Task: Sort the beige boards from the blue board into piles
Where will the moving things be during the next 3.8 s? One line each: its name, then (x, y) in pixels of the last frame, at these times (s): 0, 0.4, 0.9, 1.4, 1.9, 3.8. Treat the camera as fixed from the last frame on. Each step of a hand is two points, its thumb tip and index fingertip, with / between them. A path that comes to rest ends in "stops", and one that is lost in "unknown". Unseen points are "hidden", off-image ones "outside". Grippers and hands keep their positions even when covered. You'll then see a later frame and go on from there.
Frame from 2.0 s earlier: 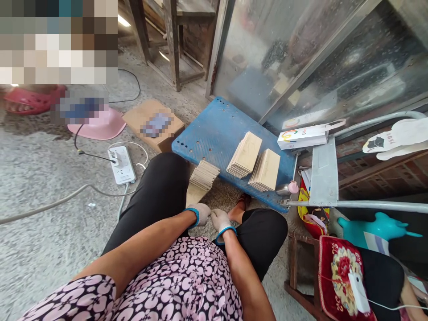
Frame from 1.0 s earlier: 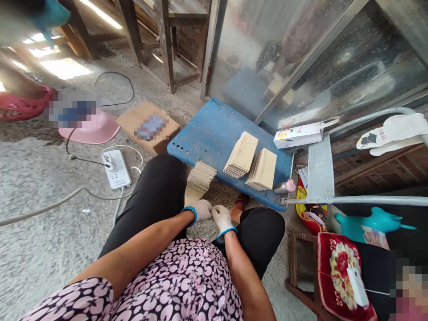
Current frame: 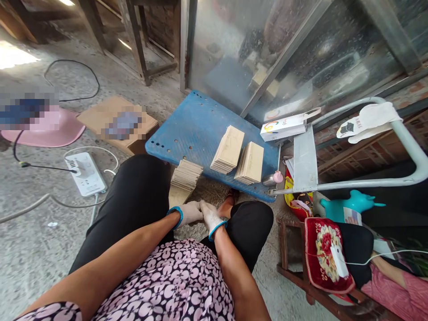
left hand: (202, 219)/(203, 219) (203, 214)/(206, 213) (201, 210)/(201, 206) (200, 216)/(200, 214) (200, 217)/(200, 215) (198, 220)/(200, 215)
right hand: (200, 200)/(193, 207) (203, 201)/(196, 204) (202, 202)/(195, 206) (200, 203)/(194, 213) (199, 203)/(194, 212) (272, 186)/(258, 182)

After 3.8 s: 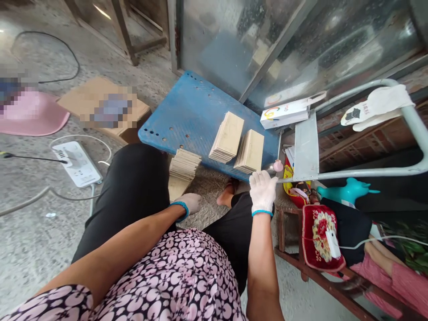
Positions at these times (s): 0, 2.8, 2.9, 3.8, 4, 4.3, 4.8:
beige board: (230, 134) (229, 139) (230, 139) (229, 149) (231, 152) stops
left hand: (199, 209)/(201, 204) (223, 160)/(220, 158) (224, 160)/(220, 158) (221, 157)/(222, 161) (219, 162)/(221, 165) (217, 170)/(215, 171) (219, 165)/(222, 161)
right hand: (274, 176)/(259, 173) (240, 151)/(231, 155) (240, 151)/(231, 155) (254, 140)/(242, 141) (254, 140)/(246, 142) (253, 146)/(254, 146) (239, 155)/(241, 152)

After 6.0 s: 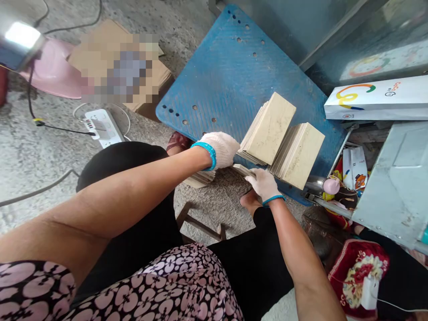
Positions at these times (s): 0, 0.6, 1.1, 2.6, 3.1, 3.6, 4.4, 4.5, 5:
beige board: (272, 128) (272, 128) (272, 128) (273, 130) (270, 144) (262, 147) (268, 176) (267, 184) (246, 192)
left hand: (228, 164)/(235, 159) (227, 158)/(232, 157) (229, 161)/(234, 159) (251, 167)/(252, 144) (263, 162)/(256, 162) (268, 142)/(266, 138) unknown

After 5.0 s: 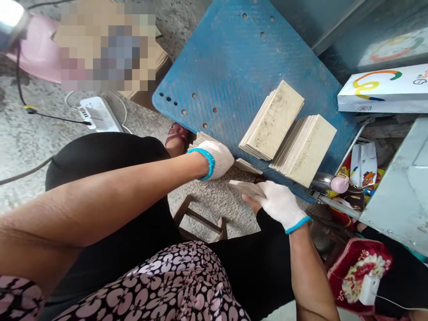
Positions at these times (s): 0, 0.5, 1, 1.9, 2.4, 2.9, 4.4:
beige board: (247, 188) (234, 170) (236, 170) (238, 170) stops
left hand: (219, 167)/(220, 168) (224, 160)/(227, 160) (226, 161)/(228, 163) (227, 163)/(229, 164) (227, 165)/(230, 166) unknown
right hand: (253, 194)/(258, 195) (242, 176)/(243, 175) (240, 176)/(242, 174) (242, 174)/(244, 172) (243, 174)/(244, 172) (243, 174)/(244, 172) (241, 176)/(244, 168)

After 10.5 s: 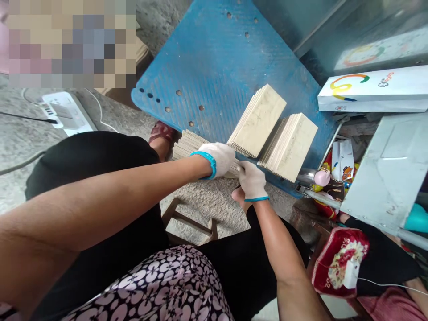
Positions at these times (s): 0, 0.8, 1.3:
beige board: (261, 120) (262, 121) (257, 133)
left hand: (229, 168)/(230, 163) (244, 147)/(244, 140) (250, 146)/(242, 150)

